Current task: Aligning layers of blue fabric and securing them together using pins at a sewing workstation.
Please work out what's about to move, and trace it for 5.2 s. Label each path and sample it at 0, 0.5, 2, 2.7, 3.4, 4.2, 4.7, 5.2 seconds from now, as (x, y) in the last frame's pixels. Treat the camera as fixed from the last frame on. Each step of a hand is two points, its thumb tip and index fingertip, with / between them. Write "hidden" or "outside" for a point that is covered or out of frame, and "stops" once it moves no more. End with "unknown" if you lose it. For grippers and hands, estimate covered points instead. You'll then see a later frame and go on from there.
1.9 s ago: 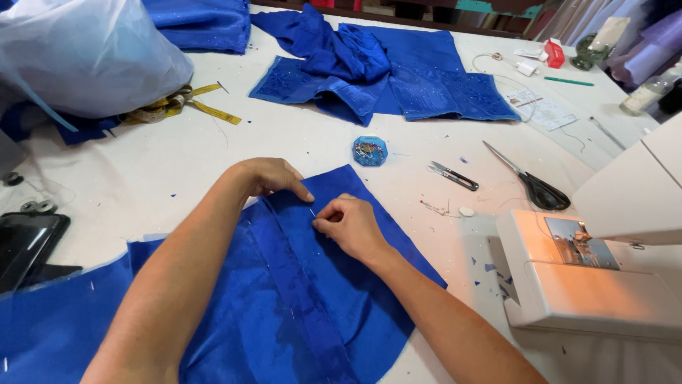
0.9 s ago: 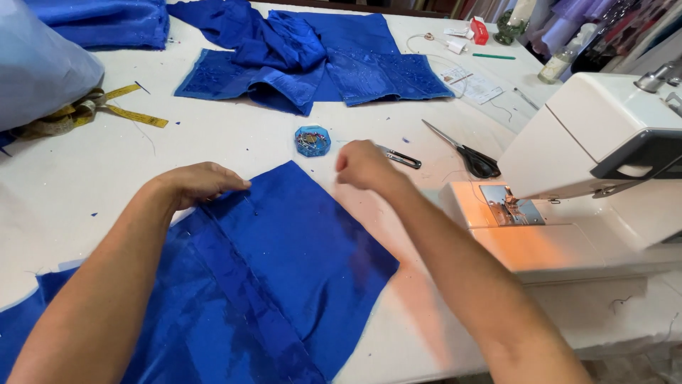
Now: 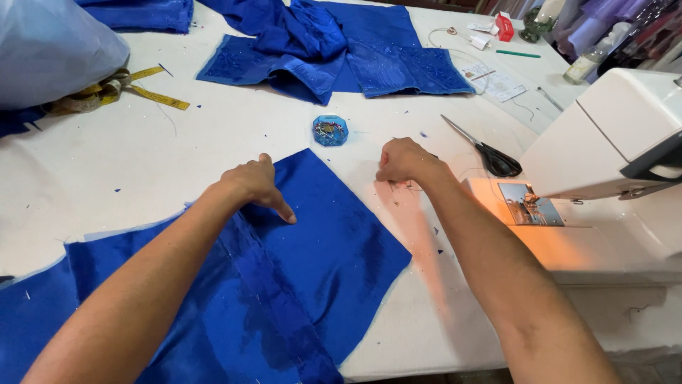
blue fabric garment panel with strip: (213, 288) (215, 289) (212, 305) (215, 296) (225, 284) (217, 299) (222, 305) (223, 305)
sewing pin: hidden (383, 177) (309, 236) (307, 243) (307, 232) hidden hidden hidden
sewing pin: hidden hidden hidden hidden hidden (396, 204) (339, 263) (338, 271)
left hand: (292, 221)/(263, 174) (292, 221)/(264, 175) (292, 218)/(286, 194) (300, 217)/(306, 203) (308, 217)/(313, 205) (316, 252)/(315, 200) (318, 254)/(320, 219) (317, 244)/(322, 222)
right hand: (383, 183)/(383, 179) (381, 180)/(383, 179) (308, 227)/(309, 227) (303, 241)/(313, 239) (309, 231)/(314, 231) (408, 208)/(408, 224) (355, 262)/(350, 260) (343, 271)/(340, 268)

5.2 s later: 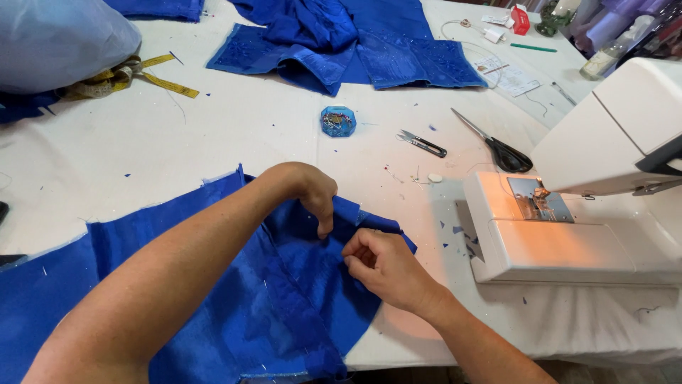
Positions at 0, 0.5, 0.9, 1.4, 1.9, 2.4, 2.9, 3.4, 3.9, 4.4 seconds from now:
blue fabric garment panel with strip: (229, 288) (231, 291) (237, 285) (226, 284) (230, 285) (234, 292) (239, 298) stops
sewing pin: hidden hidden hidden hidden hidden (396, 272) (383, 281) (381, 295) (387, 290) (381, 293)
left hand: (323, 232)/(328, 212) (329, 234)/(333, 222) (329, 248)/(343, 240) (312, 231)/(328, 225) (335, 244)/(342, 225) (352, 277)/(345, 239) (352, 279)/(347, 251) (351, 275)/(354, 267) (355, 285)/(357, 274) (351, 281)/(361, 276)
right hand: (348, 259)/(345, 256) (345, 270)/(342, 264) (345, 269)/(345, 264) (390, 201)/(388, 192) (411, 187)/(410, 189) (397, 276)/(386, 274) (378, 293)/(374, 284) (375, 299)/(373, 301) (379, 299)/(379, 297) (374, 300)/(374, 303)

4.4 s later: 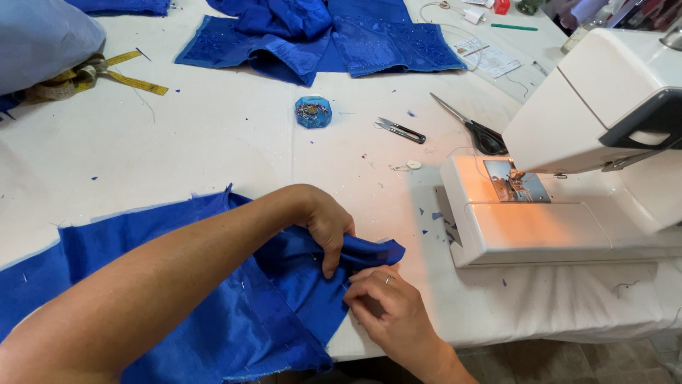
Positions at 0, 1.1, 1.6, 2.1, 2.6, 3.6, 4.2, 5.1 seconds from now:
blue fabric garment panel with strip: (213, 299) (199, 315) (174, 302) (164, 313) (168, 309) (172, 324) (180, 307) (156, 333)
sewing pin: (346, 290) (309, 312) stops
sewing pin: hidden hidden hidden hidden hidden hidden (223, 234) (211, 241)
left hand: (326, 278)/(338, 271) (342, 208)/(342, 179) (184, 201)/(158, 176) (240, 293)/(240, 253) outside/(244, 293) (217, 262)/(216, 229) (199, 219)/(187, 186) (201, 277)/(194, 285)
right hand: (349, 295)/(348, 299) (351, 282)/(368, 272) (343, 234)/(359, 196) (323, 266)/(322, 245) (321, 370)/(332, 359) (227, 247)/(239, 225) (220, 233)/(237, 227) (216, 240)/(214, 240)

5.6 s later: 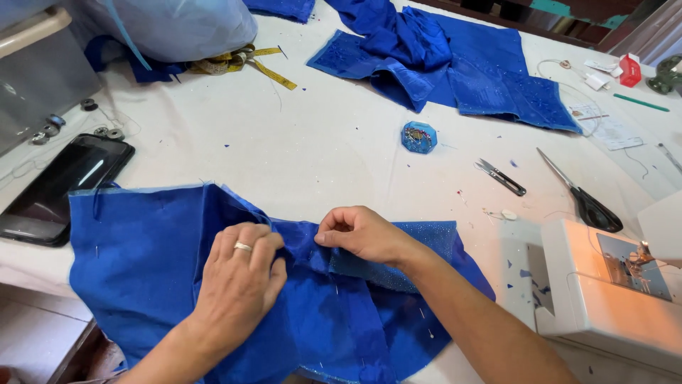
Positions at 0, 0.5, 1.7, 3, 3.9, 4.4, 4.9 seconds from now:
blue fabric garment panel with strip: (272, 288) (256, 291) (255, 290) (253, 298) (257, 295) (255, 297) (257, 277)
sewing pin: (317, 238) (313, 237) (315, 236) (301, 233) (308, 238) (304, 230) hidden
left hand: (282, 253)/(280, 245) (305, 232)/(274, 254) (305, 249)/(300, 253) (303, 251)/(308, 245) (293, 262)/(289, 233) (297, 252)/(296, 236) (258, 153)/(273, 172)
right hand: (316, 237)/(319, 240) (313, 241)/(322, 239) (327, 224)/(329, 229) (303, 232)/(306, 232) (310, 230)/(311, 233) (309, 226)/(309, 231) (361, 222)/(352, 216)

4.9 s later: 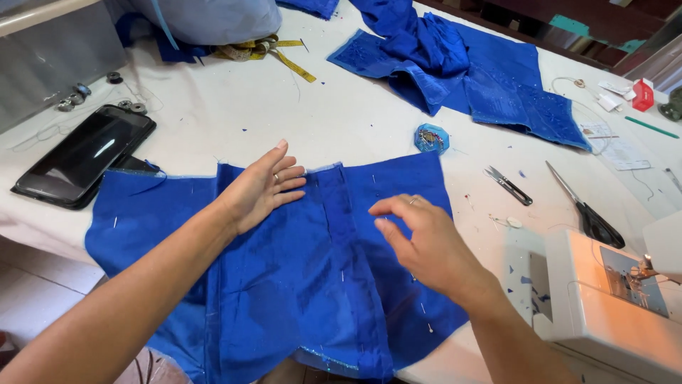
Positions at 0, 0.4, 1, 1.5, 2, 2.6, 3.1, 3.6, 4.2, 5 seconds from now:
blue fabric garment panel with strip: (272, 261) (274, 267) (274, 266) (274, 267) (265, 265) (249, 252) (253, 244) (251, 245) (252, 245) (239, 263)
sewing pin: hidden hidden hidden hidden hidden (341, 249) (363, 252) (343, 252) (342, 254) hidden
left hand: (287, 140)/(294, 161) (321, 252)/(324, 232) (337, 356)/(344, 273) (335, 356)/(353, 284) (334, 280)/(331, 285) (296, 234)/(300, 237) (297, 227)/(303, 237) (294, 229)/(302, 237) (292, 233)/(301, 242) (299, 269)/(301, 249)
right hand: (381, 216)/(373, 209) (336, 297)/(362, 281) outside/(393, 359) (395, 374)/(407, 351) (372, 236)/(370, 231) (345, 248)/(346, 239) (364, 255)/(366, 254) (356, 253)/(353, 254) (344, 255)/(340, 251) (309, 214)/(305, 204)

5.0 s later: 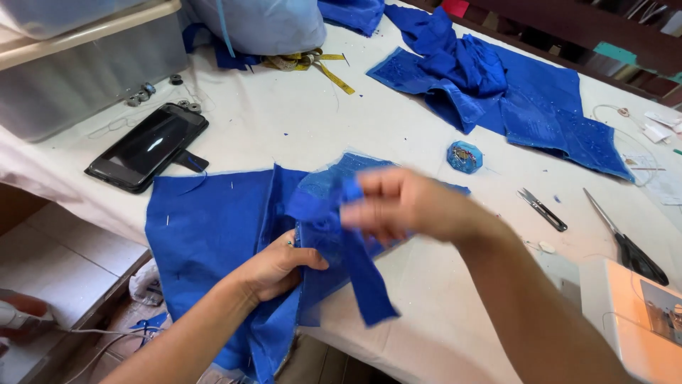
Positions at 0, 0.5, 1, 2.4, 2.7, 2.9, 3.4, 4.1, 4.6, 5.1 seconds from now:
blue fabric garment panel with strip: (277, 251) (275, 246) (276, 244) (271, 248) (269, 245) (279, 250) (298, 257) (318, 264) (320, 246) (324, 245)
sewing pin: hidden (323, 227) (339, 234) (318, 259) (316, 264) hidden hidden hidden hidden hidden
left hand: (328, 265)/(332, 247) (313, 243)/(314, 231) (301, 242)/(304, 241) (303, 252)/(301, 240) (311, 259)/(281, 258) (335, 287)/(360, 220) unknown
right hand: (348, 210)/(344, 202) (329, 227)/(331, 220) (339, 242)/(348, 239) (322, 265)/(330, 271) (319, 263)/(328, 267) (430, 192)/(435, 182) (522, 225)/(520, 216) (422, 274)/(435, 269) (384, 242)/(393, 247) (413, 240)/(416, 249)

